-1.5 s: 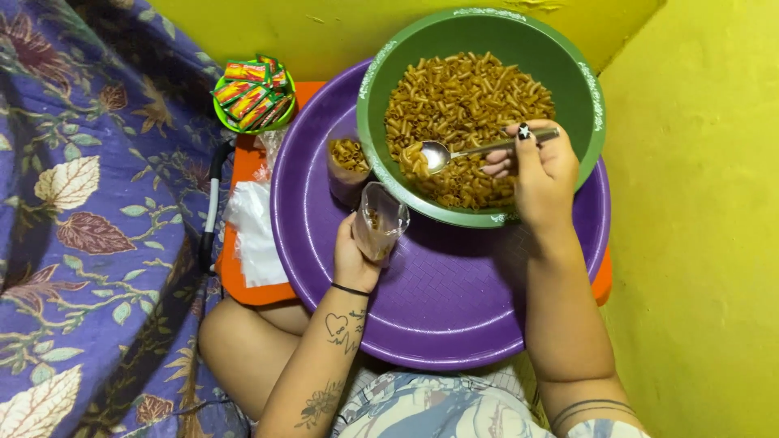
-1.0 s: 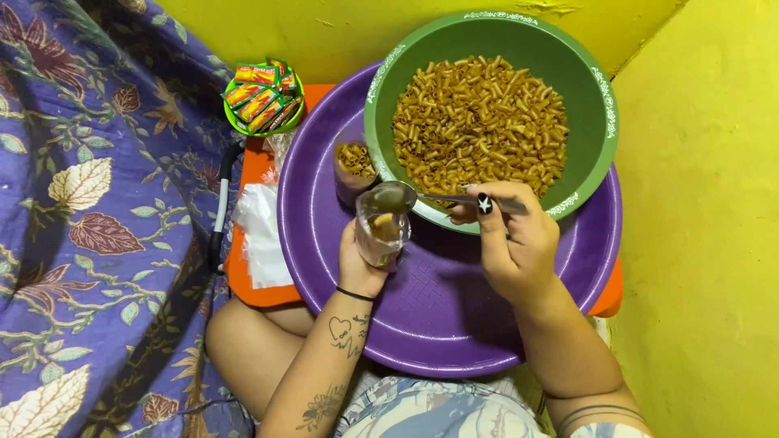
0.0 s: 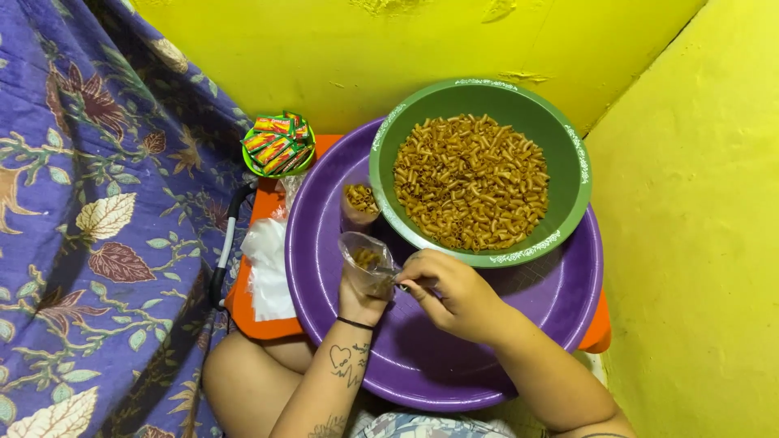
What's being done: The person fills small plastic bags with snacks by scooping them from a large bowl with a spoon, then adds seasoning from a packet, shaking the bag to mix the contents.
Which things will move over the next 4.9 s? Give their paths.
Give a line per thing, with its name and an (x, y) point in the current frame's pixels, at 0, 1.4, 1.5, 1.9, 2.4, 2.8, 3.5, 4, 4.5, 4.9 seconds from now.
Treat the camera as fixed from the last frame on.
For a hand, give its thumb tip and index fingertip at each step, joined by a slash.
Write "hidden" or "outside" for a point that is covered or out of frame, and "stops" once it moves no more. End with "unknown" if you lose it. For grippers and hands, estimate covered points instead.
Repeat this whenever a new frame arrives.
metal spoon: (392, 275) (396, 274) (399, 274) (404, 263) (398, 268) (398, 269) (403, 262) (402, 272) stops
right hand: (407, 279)/(402, 284) (411, 276)/(410, 283) (415, 275)/(412, 282) (420, 269)/(413, 273) (412, 269)/(412, 275) (413, 270)/(408, 275) (418, 266)/(412, 271) (414, 271)/(413, 279) stops

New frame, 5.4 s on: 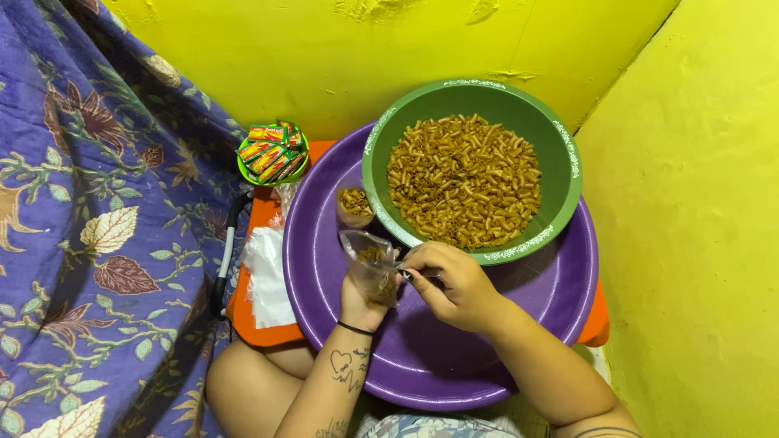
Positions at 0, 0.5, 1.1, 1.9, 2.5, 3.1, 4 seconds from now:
left hand: (359, 253)/(375, 247) (352, 253)/(369, 250) (356, 251)/(371, 253) (359, 252)/(374, 251) (347, 254)/(369, 251) (358, 253)/(371, 254) (355, 256)/(361, 260)

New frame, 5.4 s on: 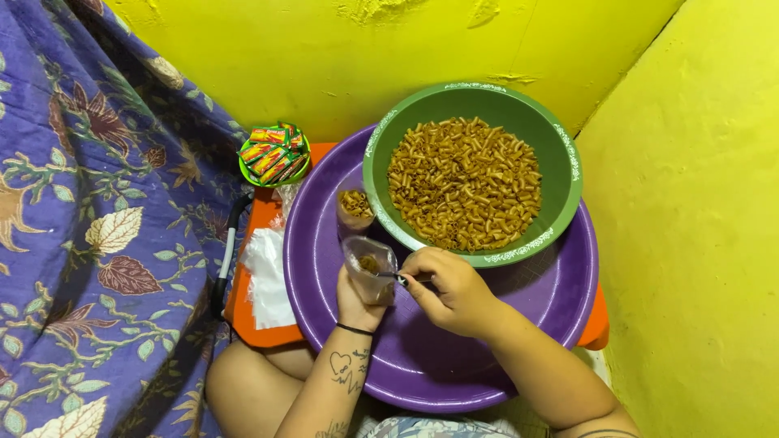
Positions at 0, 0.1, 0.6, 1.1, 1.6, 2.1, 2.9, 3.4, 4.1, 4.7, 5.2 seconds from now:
metal spoon: (393, 275) (392, 277) (398, 274) (393, 272) (392, 275) (431, 247) (452, 201) (442, 203) (442, 213) (393, 263) (386, 284)
right hand: (405, 273)/(405, 281) (401, 272)/(403, 280) (411, 273)/(412, 283) (404, 272)/(404, 279) (404, 273)/(402, 280) (451, 250)/(444, 248) (479, 189)/(470, 191) (469, 193)/(459, 193) (491, 201)/(481, 200) (407, 258)/(395, 255) (392, 284)/(396, 289)

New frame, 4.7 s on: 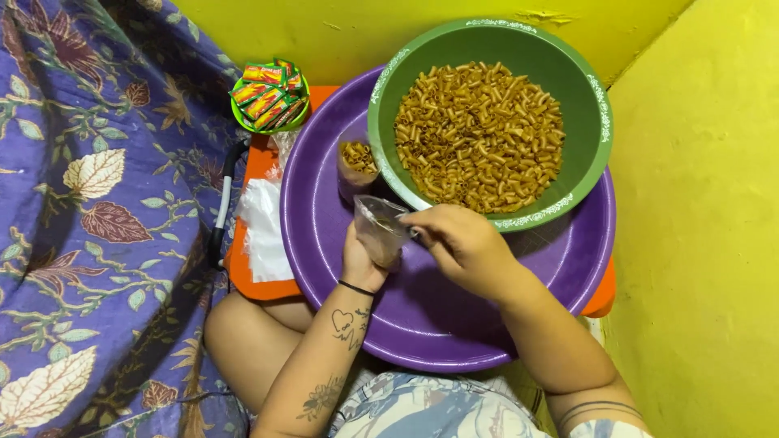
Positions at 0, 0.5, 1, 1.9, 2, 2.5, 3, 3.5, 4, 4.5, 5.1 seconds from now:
metal spoon: (405, 227) (397, 250) (399, 240) (395, 242) (395, 241) (403, 245) (396, 248) (394, 252) (401, 251) (400, 240) (399, 242)
right hand: (421, 224)/(408, 220) (404, 251)/(407, 256) (409, 241)/(408, 247) (408, 242)/(405, 249) (407, 237)/(404, 244) (418, 245)/(416, 257) (406, 248)/(405, 255) (405, 249)/(405, 257) (413, 249)/(415, 260) (412, 239)/(409, 248) (412, 241)/(409, 252)

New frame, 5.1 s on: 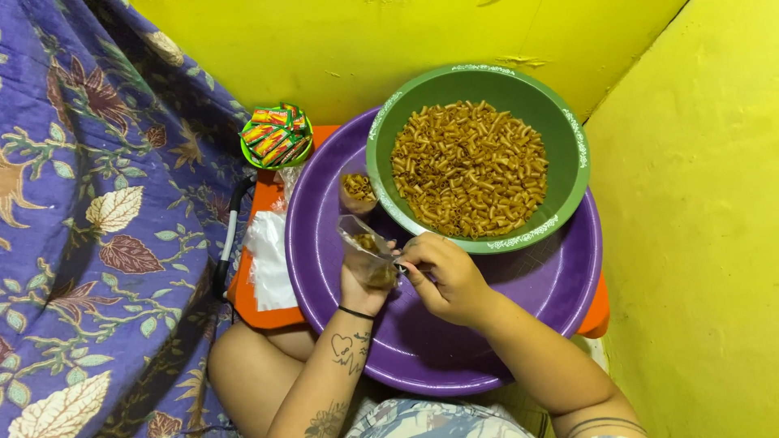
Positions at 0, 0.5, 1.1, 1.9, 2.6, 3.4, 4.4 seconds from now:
metal spoon: (393, 260) (396, 261) (390, 260) (388, 258) (392, 243) (400, 232) (469, 190)
left hand: (355, 241)/(376, 239) (344, 245)/(358, 243) (357, 242)/(378, 243) (348, 235)/(373, 233) (344, 230)/(358, 222) (363, 241)/(354, 227) (375, 258)/(345, 237)
right hand: (405, 259)/(403, 270) (409, 262)/(412, 272) (403, 261)/(403, 270) (391, 258)/(394, 262) (401, 233)/(408, 243) (402, 229)/(412, 236) (512, 168)/(507, 172)

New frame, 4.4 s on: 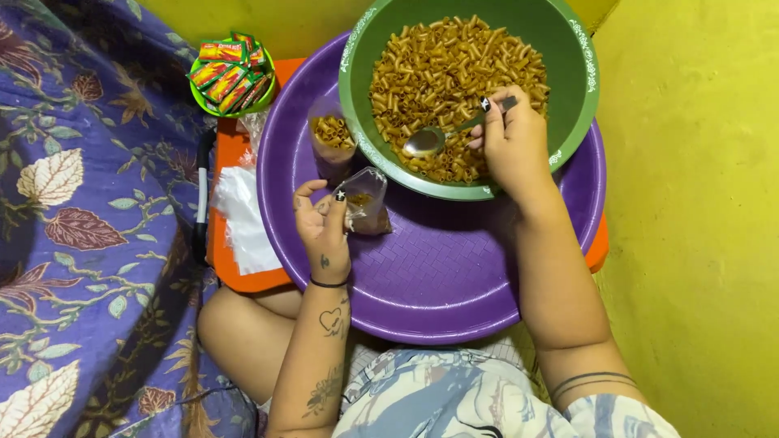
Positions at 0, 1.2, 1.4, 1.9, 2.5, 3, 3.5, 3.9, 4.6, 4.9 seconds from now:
metal spoon: (459, 127) (412, 171) (401, 179) (377, 200) (369, 208) (375, 206) (383, 200) (374, 208) (383, 197) (491, 89)
left hand: (358, 213)/(322, 191) (369, 230)/(371, 224) (354, 232)/(312, 209) (339, 196)/(337, 210) (368, 250)/(344, 197) (375, 236)/(359, 203) (384, 238)/(362, 205) (387, 234)/(359, 207) (384, 238)/(358, 203) (392, 242)/(355, 202)
right hand: (510, 95)/(503, 101) (448, 147)/(448, 150) (428, 169)/(425, 169) (398, 207)/(390, 206) (381, 211)/(383, 214) (386, 205)/(390, 208) (392, 204)/(398, 205) (383, 212)/(387, 212) (398, 197)/(398, 195) (532, 87)/(519, 84)

